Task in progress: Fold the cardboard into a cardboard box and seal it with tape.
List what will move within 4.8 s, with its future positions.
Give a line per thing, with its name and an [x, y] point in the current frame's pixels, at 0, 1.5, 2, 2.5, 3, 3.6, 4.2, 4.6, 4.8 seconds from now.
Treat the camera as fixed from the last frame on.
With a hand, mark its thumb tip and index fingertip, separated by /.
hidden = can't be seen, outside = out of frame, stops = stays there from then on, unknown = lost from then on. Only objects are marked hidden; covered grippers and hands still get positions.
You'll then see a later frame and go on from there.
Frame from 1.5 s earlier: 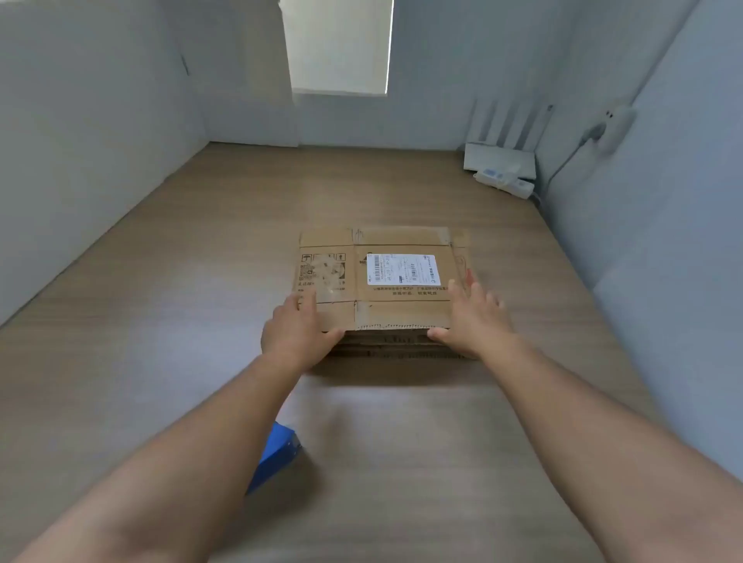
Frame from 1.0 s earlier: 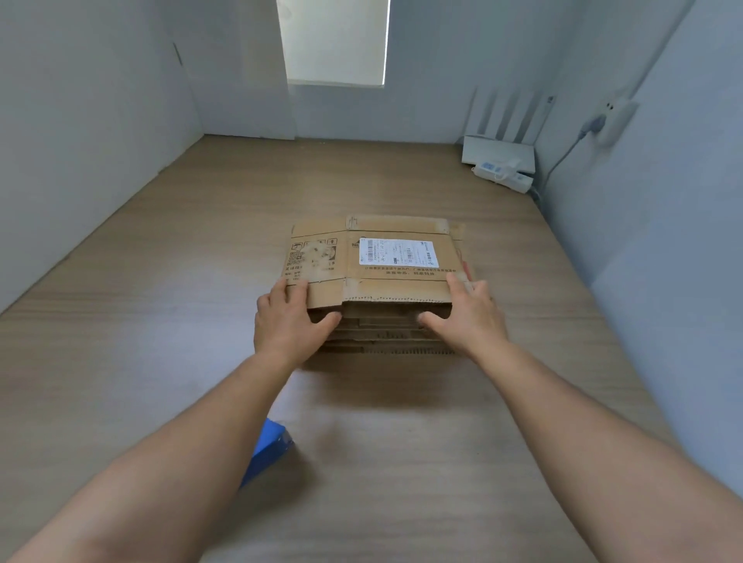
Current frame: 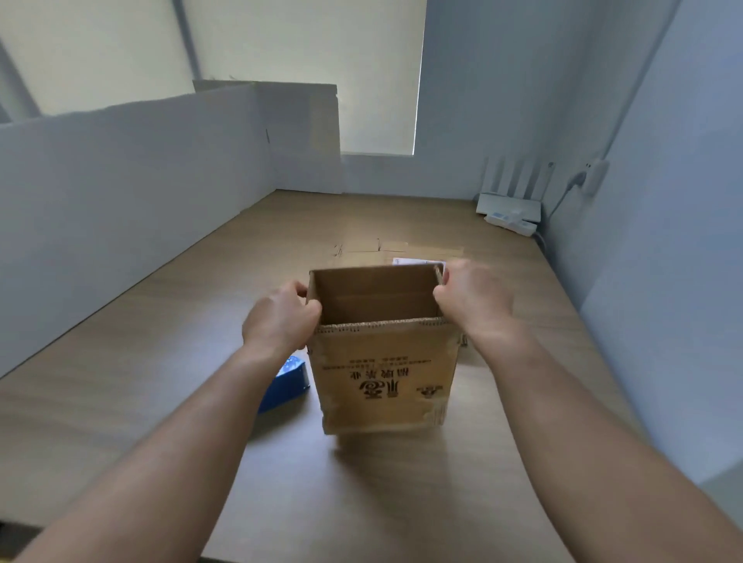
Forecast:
small brown cardboard box: [381, 354] [372, 367] [411, 373] [382, 382] [381, 380] [382, 379] [384, 387] stops
blue tape dispenser with tape roll: [279, 385] [279, 385] [279, 385] [279, 385] [244, 374] [263, 326] [348, 339] [351, 338] [352, 329]
left hand: [308, 300]/[308, 297] [322, 331]/[320, 327] [363, 337]/[360, 333] [338, 346]/[346, 328] [288, 348]/[268, 342] [276, 331]/[261, 327] [353, 354]/[351, 332] [355, 353]/[353, 332] [361, 342]/[354, 328]
right hand: [450, 281]/[446, 281] [426, 337]/[427, 315] [464, 345]/[467, 322] [426, 355]/[432, 334] [422, 351]/[428, 334] [421, 355]/[429, 335] [420, 345]/[435, 311] [397, 332]/[394, 331] [404, 325]/[401, 332]

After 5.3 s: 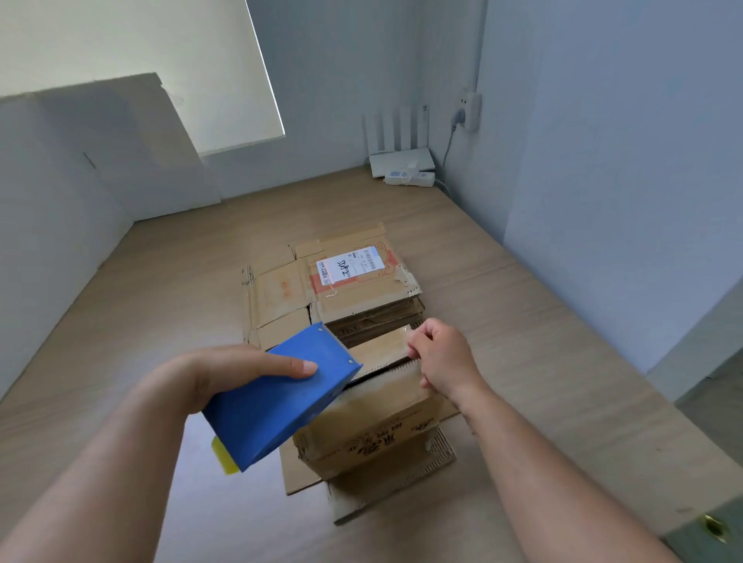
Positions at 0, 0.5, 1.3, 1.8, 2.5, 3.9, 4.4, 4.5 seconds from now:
small brown cardboard box: [374, 418] [374, 418] [374, 418] [374, 418] [374, 418] [365, 407] [364, 399] [364, 399]
blue tape dispenser with tape roll: [279, 399] [325, 375] [320, 378] [298, 376] [168, 449] [200, 466] stops
left hand: [317, 378]/[291, 397] [371, 358]/[331, 366] [367, 358]/[330, 370] [342, 360]/[316, 370] [193, 440]/[190, 458] [301, 391]/[289, 390] [320, 372]/[291, 401] [301, 376]/[289, 400]
right hand: [414, 333]/[412, 349] [443, 351]/[440, 363] [445, 338]/[451, 360] [419, 341]/[424, 364] [415, 341]/[422, 364] [412, 341]/[419, 365] [363, 355]/[416, 341] [377, 345]/[413, 346]

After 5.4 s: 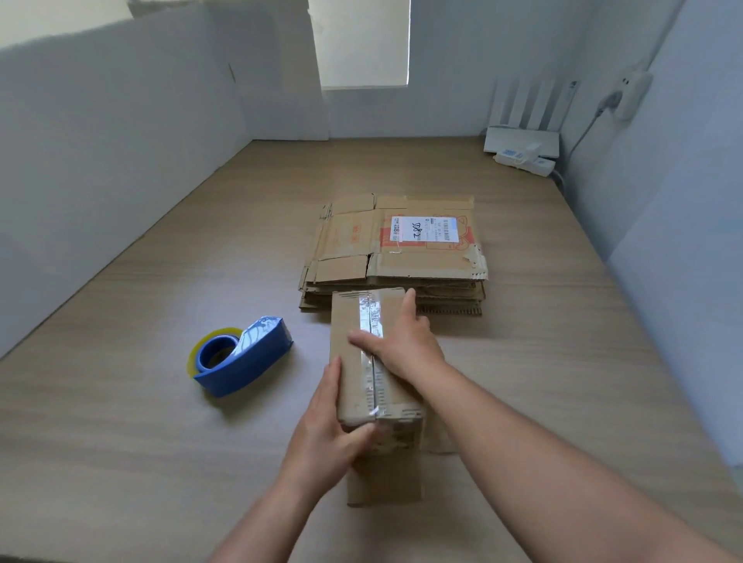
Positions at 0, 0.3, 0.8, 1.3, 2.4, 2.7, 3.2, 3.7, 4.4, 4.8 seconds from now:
blue tape dispenser with tape roll: [239, 355] [239, 355] [239, 355] [236, 349] [255, 428] [161, 419] [188, 402] [247, 408] [217, 412] [208, 406]
left hand: [389, 430]/[341, 349] [386, 408]/[342, 335] [296, 370]/[272, 324] [259, 359]/[240, 360] [254, 468]/[278, 408] [164, 444]/[195, 409] [220, 405]/[215, 397] [295, 393]/[256, 394] [250, 396]/[230, 392] [226, 406]/[212, 394]
right hand: [351, 331]/[416, 286] [371, 394]/[377, 341] [379, 407]/[375, 358] [370, 405]/[368, 357] [354, 376]/[348, 387] [428, 378]/[424, 390] [434, 388]/[425, 402] [430, 390]/[428, 403] [416, 383]/[420, 402] [408, 382]/[414, 392]

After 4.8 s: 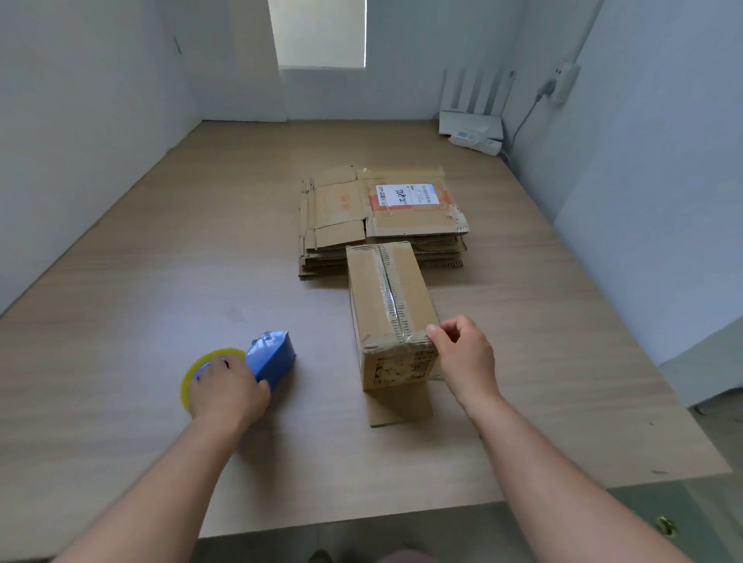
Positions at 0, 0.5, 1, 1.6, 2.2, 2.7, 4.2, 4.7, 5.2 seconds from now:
left hand: [254, 373]/[234, 365] [379, 329]/[354, 332] [402, 344]/[363, 338] [359, 344]/[367, 324] [367, 343]/[361, 353] [372, 315]/[366, 300] [389, 303]/[362, 292] [282, 341]/[253, 340] [274, 380]/[242, 380]
right hand: [431, 323]/[437, 332] [392, 326]/[437, 328] [411, 346]/[445, 328] [433, 342]/[439, 352] [434, 345]/[449, 353] [375, 332]/[426, 277] [407, 308]/[417, 289] [391, 316]/[431, 284] [388, 315]/[424, 286]

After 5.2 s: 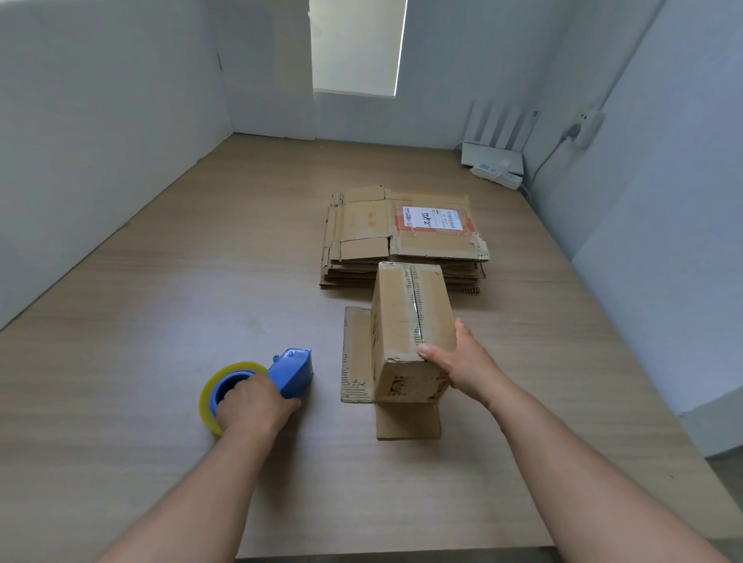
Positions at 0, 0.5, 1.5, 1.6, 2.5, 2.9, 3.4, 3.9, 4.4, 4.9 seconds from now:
blue tape dispenser with tape roll: [255, 391] [325, 329] [293, 336] [297, 339] [333, 356] [300, 369] [264, 388] [297, 385] stops
left hand: [293, 398]/[261, 395] [329, 359]/[328, 320] [319, 348]/[286, 343] [326, 350]/[282, 347] [362, 349]/[323, 343] [335, 365]/[307, 355] [279, 386]/[258, 385] [397, 337]/[395, 337] [386, 328]/[383, 347] [396, 358]/[394, 333]
right hand: [416, 343]/[450, 316] [420, 335]/[454, 291] [495, 328]/[494, 336] [484, 341]/[482, 350] [468, 367]/[470, 369] [458, 348]/[462, 362] [451, 347]/[456, 358] [455, 339]/[453, 360] [451, 339]/[459, 359] [451, 363]/[455, 351]

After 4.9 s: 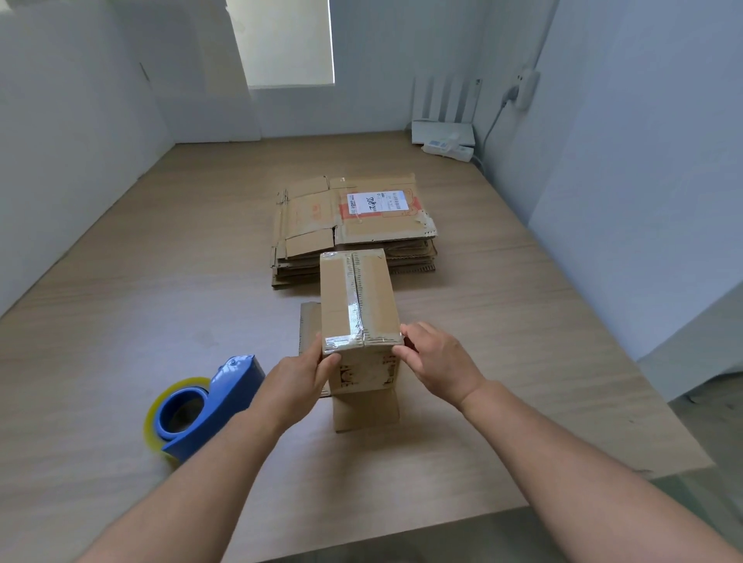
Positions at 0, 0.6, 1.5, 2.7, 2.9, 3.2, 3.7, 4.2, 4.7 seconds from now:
small brown cardboard box: [360, 331] [358, 328] [346, 329] [346, 323] [345, 325] [354, 356] [354, 220] [358, 333] [342, 314]
left hand: [337, 350]/[336, 325] [316, 352]/[329, 357] [312, 349]/[321, 315] [335, 314]/[301, 287] [337, 311]/[320, 300] [338, 311]/[325, 307] [271, 184]/[315, 215] [326, 304]/[322, 308] [284, 316]/[294, 319]
right hand: [396, 346]/[401, 333] [400, 352]/[405, 357] [385, 349]/[378, 330] [343, 312]/[395, 281] [331, 306]/[365, 305] [356, 292]/[376, 322] [433, 168]/[412, 185] [369, 300]/[390, 321] [404, 294]/[397, 307]

